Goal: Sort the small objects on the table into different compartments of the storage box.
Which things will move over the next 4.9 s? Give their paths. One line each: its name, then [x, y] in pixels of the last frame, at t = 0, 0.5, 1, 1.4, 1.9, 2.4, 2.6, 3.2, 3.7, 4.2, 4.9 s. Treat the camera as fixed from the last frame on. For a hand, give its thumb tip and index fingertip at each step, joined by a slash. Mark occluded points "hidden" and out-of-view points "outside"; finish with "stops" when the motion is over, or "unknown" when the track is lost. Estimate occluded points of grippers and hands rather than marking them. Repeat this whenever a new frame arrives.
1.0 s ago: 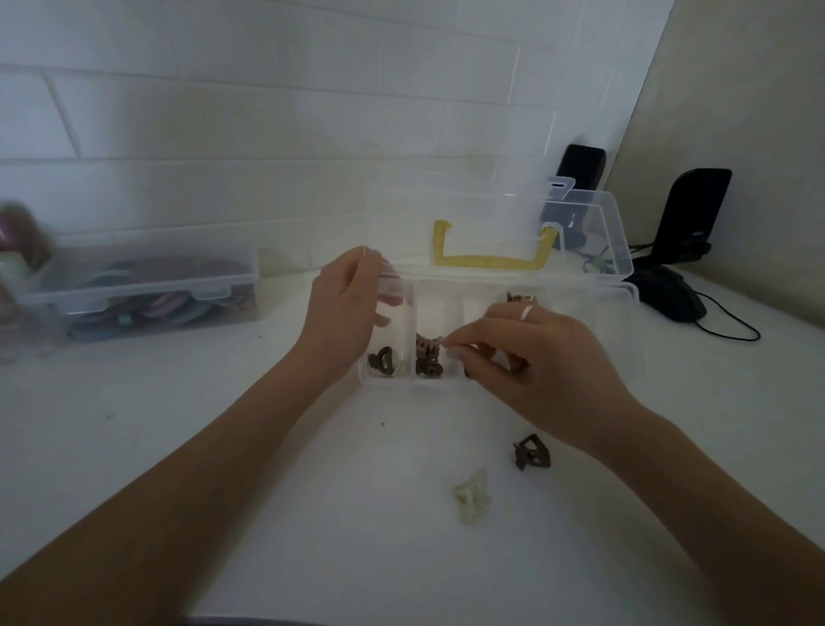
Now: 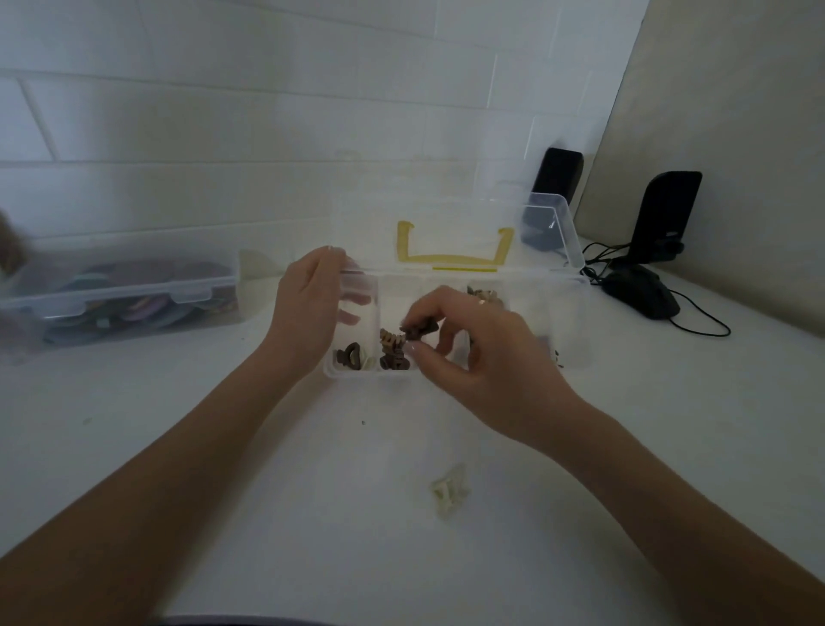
clear storage box with yellow handle: [454, 297] [442, 299] [429, 295] [428, 294] [426, 295] [426, 294] [426, 294] [429, 295] [435, 293] [427, 290] [468, 292]
dark brown hair claw clip: [420, 328] [508, 269] [507, 273] hidden hidden hidden hidden hidden hidden hidden hidden
cream hair claw clip: [449, 490] [449, 490] [449, 490] [449, 490] [439, 427] [429, 363] [511, 270] [473, 296] [493, 275] [516, 266] [354, 356]
left hand: [333, 253]/[356, 271] [323, 249]/[346, 269] [318, 249]/[336, 263] [317, 248]/[338, 266] [316, 247]/[338, 266] [318, 248]/[338, 265] [318, 248]/[336, 263] [315, 249]/[335, 266] [318, 240]/[342, 267] [308, 242]/[331, 265] [348, 250]/[370, 276]
right hand: [406, 343]/[406, 330] [496, 285]/[514, 264] [512, 282]/[510, 253] [519, 304]/[494, 272] [403, 464]/[386, 429] [425, 356]/[406, 351] [508, 277]/[498, 258] [471, 308]/[478, 281] [501, 283]/[494, 254] [521, 271]/[523, 247] [378, 345]/[370, 320]

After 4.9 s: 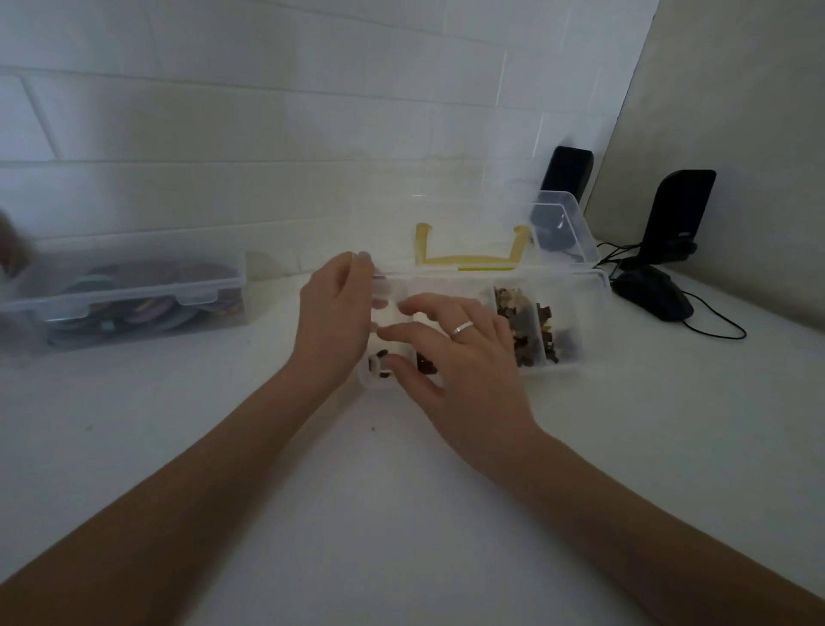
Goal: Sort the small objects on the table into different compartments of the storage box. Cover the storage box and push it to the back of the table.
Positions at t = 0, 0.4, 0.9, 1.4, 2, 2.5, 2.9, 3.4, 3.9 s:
clear storage box with yellow handle: [480, 294] [451, 304] [439, 318] [429, 324] [435, 323] [435, 324] [436, 320] [398, 280] [334, 256]
left hand: [356, 251]/[379, 278] [344, 254]/[365, 279] [340, 279]/[357, 251] [345, 274]/[351, 277] [345, 256]/[369, 276] [386, 344]/[349, 280] [385, 337]/[351, 277] [340, 298]/[341, 254] [276, 282]/[275, 243]
right hand: [389, 349]/[379, 324] [542, 271]/[547, 248] [545, 276]/[552, 255] [535, 298]/[558, 254] [507, 297]/[521, 297] [496, 338]/[531, 298] [496, 327]/[533, 298] [471, 254]/[485, 252] [402, 236]/[411, 231]

